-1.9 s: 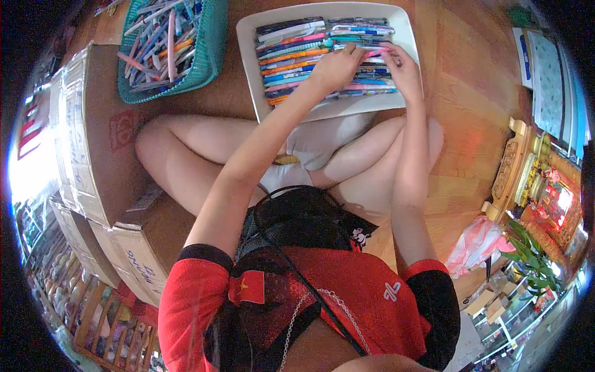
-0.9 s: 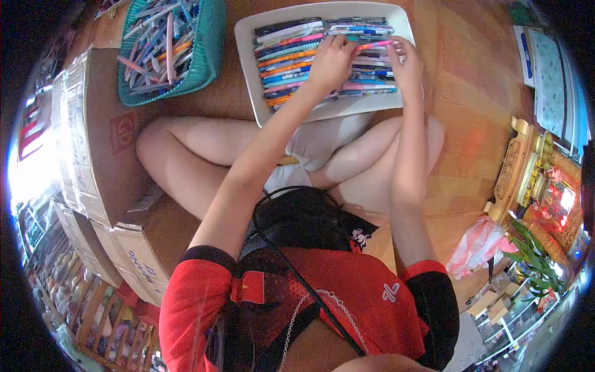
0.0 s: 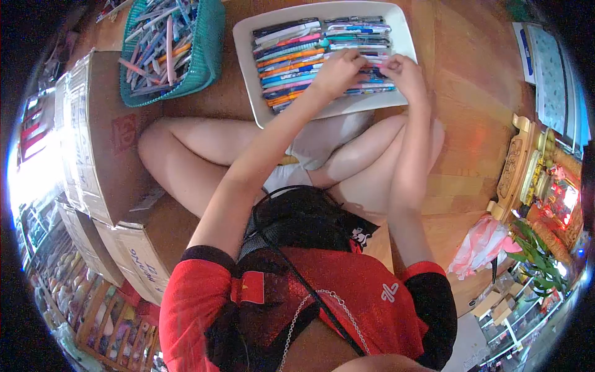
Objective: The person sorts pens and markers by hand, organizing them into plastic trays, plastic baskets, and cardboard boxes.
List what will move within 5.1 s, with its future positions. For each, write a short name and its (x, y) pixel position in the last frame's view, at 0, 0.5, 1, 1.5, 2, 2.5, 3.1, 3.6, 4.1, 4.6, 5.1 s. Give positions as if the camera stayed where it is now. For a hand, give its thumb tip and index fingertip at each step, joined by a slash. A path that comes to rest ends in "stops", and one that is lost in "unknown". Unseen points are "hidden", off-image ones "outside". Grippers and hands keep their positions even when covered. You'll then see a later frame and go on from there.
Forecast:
hot pink pen: (374, 61) (371, 67) (370, 68) (358, 71) (358, 71) (358, 71) hidden hidden hidden hidden hidden
orange pen: (178, 51) (178, 51) (178, 51) (178, 51) hidden hidden (268, 87) (361, 78) (350, 72) (352, 82) (354, 89)
thick pale pink pen: (169, 50) (169, 50) (169, 50) (169, 50) (178, 33) (125, 28) (247, 60) (281, 72) (275, 74) (279, 73) (351, 61)
left hand: (361, 70)/(364, 65) (356, 77)/(358, 69) (358, 83)/(364, 58) (123, 67)/(126, 60) (176, 52)/(172, 49) (134, 48)/(131, 50) (277, 75)/(292, 77) (296, 78)/(300, 80) (288, 80)/(291, 74) (290, 80)/(294, 74) (333, 80)/(339, 69)
right hand: (382, 69)/(386, 64) (378, 77)/(382, 72) (375, 73)/(381, 68) (402, 75)/(407, 76) (387, 85)/(393, 86) (391, 80)/(396, 79) (297, 103)/(295, 86) (377, 83)/(380, 75) (369, 74)/(368, 65) (376, 81)/(374, 73) (388, 66)/(387, 59)

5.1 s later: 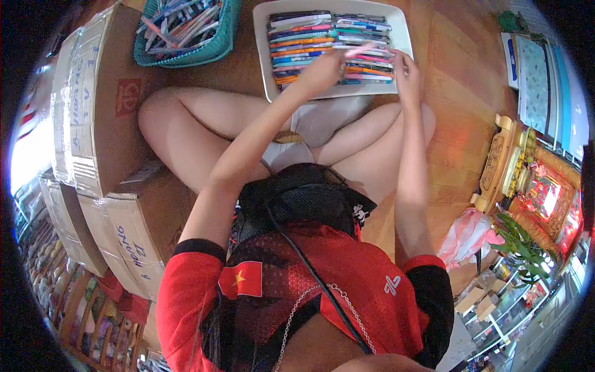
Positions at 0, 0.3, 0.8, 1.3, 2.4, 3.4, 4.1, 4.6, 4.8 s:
thick pale pink pen: (358, 51) (373, 72) (374, 65) (360, 57) (360, 57) (360, 57) hidden hidden hidden
pink and white pen: hidden hidden hidden hidden (177, 2) (360, 70) hidden hidden hidden
slim white pen: hidden hidden hidden hidden outside (301, 35) (346, 56) (362, 76) hidden
white and grey pen: hidden hidden hidden hidden (163, 4) (304, 57) (338, 69) (322, 64) (340, 67)
left hand: (342, 65)/(347, 56) (359, 74)/(363, 68) (362, 72)/(362, 70) (198, 20)/(194, 15) outside (312, 48)/(311, 47) (340, 59)/(341, 61) (325, 50)/(326, 49) (335, 57)/(335, 57)
right hand: (391, 57)/(390, 52) (383, 72)/(382, 67) (385, 73)/(386, 69) (381, 62)/(383, 59) (311, 10)/(309, 3) (369, 77)/(368, 69) (359, 74)/(356, 65) (376, 80)/(376, 72) (369, 69)/(363, 66)

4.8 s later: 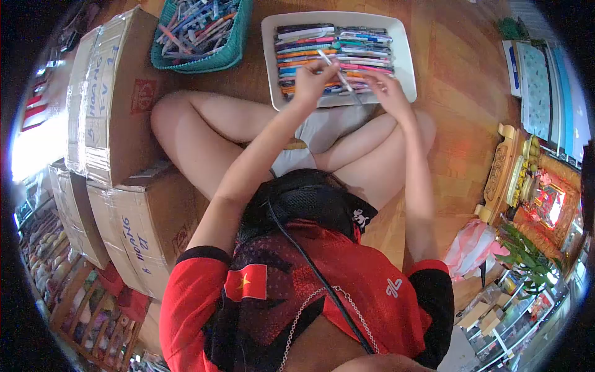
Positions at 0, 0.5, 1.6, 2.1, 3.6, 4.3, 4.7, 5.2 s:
white and grey pen: (341, 77) (365, 81) hidden hidden hidden hidden hidden hidden
blue and white pen: hidden hidden hidden hidden (239, 53) (370, 80) (298, 99) hidden
blue pen: hidden hidden hidden hidden (236, 63) (282, 103) (244, 99) (284, 92)
translucent blue pen: hidden hidden hidden hidden (236, 48) (283, 85) (241, 83) (280, 69)
light teal pen with white end: hidden hidden hidden hidden (243, 39) (286, 79) (241, 77) (283, 64)
left hand: (336, 67)/(337, 67) (358, 83)/(353, 80) (270, 88)/(272, 83) (202, 8)/(188, 1) (206, 89)/(208, 86) (268, 112)/(268, 113) (231, 105)/(239, 113) (274, 95)/(279, 101)
right hand: (368, 78)/(363, 75) (374, 82)/(374, 78) (377, 82)/(382, 79) (386, 79)/(389, 79) (364, 78)/(357, 72) (384, 62)/(386, 54) (296, 104)/(287, 93) (297, 91)/(296, 87)

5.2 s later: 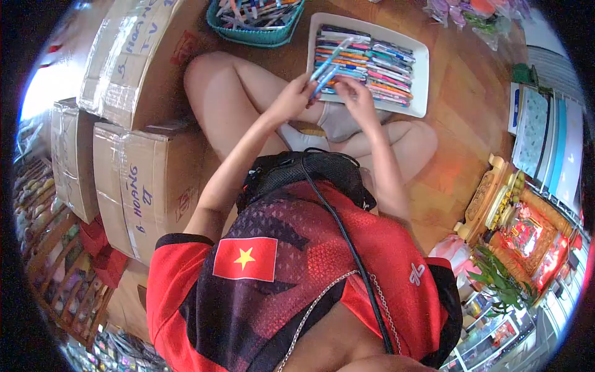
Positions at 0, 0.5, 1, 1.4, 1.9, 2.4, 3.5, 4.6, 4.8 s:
blue pen: (324, 82) (336, 84) (330, 90) hidden hidden hidden hidden hidden hidden
translucent blue pen: (327, 62) (317, 58) (311, 56) (329, 65) (337, 75) hidden hidden hidden hidden
light teal pen with white end: (331, 59) (319, 52) (312, 51) (333, 53) (310, 43) (330, 56) hidden hidden hidden
left hand: (317, 82)/(318, 88) (309, 75)/(312, 81) (303, 74)/(306, 78) (323, 76)/(328, 80) (302, 65)/(308, 72) (306, 72)/(304, 73) (294, 3)/outside (273, 0)/outside outside
right hand: (337, 85)/(335, 81) (351, 83)/(350, 78) (340, 91)/(338, 87) (340, 76)/(338, 73) (353, 73)/(351, 69) (358, 69)/(359, 59) (365, 83)/(366, 81) (362, 95)/(364, 93) (362, 95)/(364, 93)

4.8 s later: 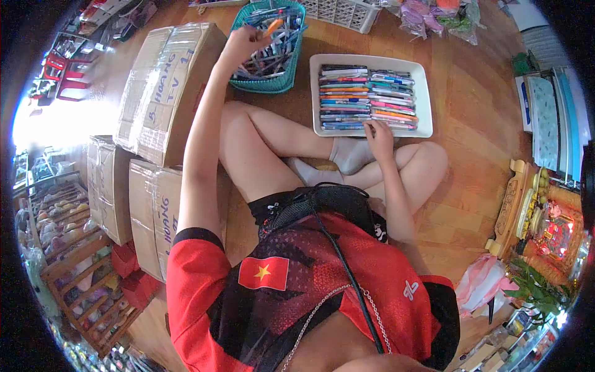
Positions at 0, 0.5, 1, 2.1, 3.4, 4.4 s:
bright orange pen: (271, 29) (227, 18) (212, 17) (338, 108) (337, 109) hidden
peach pen: hidden (240, 40) (225, 26) (299, 100) (342, 107) hidden
slim grey pen: hidden hidden (221, 30) (286, 100) (311, 96) (345, 93)
left hand: (272, 41)/(258, 42) (238, 26)/(230, 35) (225, 22)/(222, 25) (289, 89)/(289, 87) (307, 85)/(304, 87) (329, 95)/(336, 88)
right hand: (366, 125)/(368, 124) (365, 124)/(366, 123) (366, 121)/(366, 118) (349, 110)/(348, 107) (347, 112)/(349, 102) (359, 105)/(359, 102)

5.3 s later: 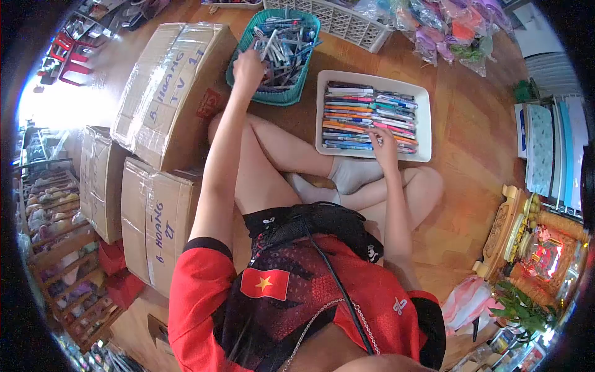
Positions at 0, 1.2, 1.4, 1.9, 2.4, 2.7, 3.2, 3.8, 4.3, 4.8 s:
white pen: (268, 46) (352, 115) (352, 118) (356, 119) (358, 121) hidden hidden hidden hidden hidden
clear grey pen: hidden hidden hidden hidden hidden hidden (279, 50) (294, 51) (359, 118) (357, 117)
left hand: (265, 63)/(258, 59) (334, 113)/(333, 114) (336, 113)/(336, 113) (341, 121)/(343, 119) (343, 122)/(346, 120) (337, 102)/(339, 99) (292, 71)/(285, 66) (292, 42)/(290, 38) (343, 114)/(343, 113) (346, 108)/(348, 104)
right hand: (370, 134)/(369, 130) (369, 123)/(368, 119) (369, 121)/(370, 116) (368, 125)/(369, 120) (369, 125)/(369, 122) (378, 125)/(379, 121) (380, 130)/(379, 125) (384, 129)/(382, 125) (377, 127)/(378, 122) (368, 131)/(371, 119)

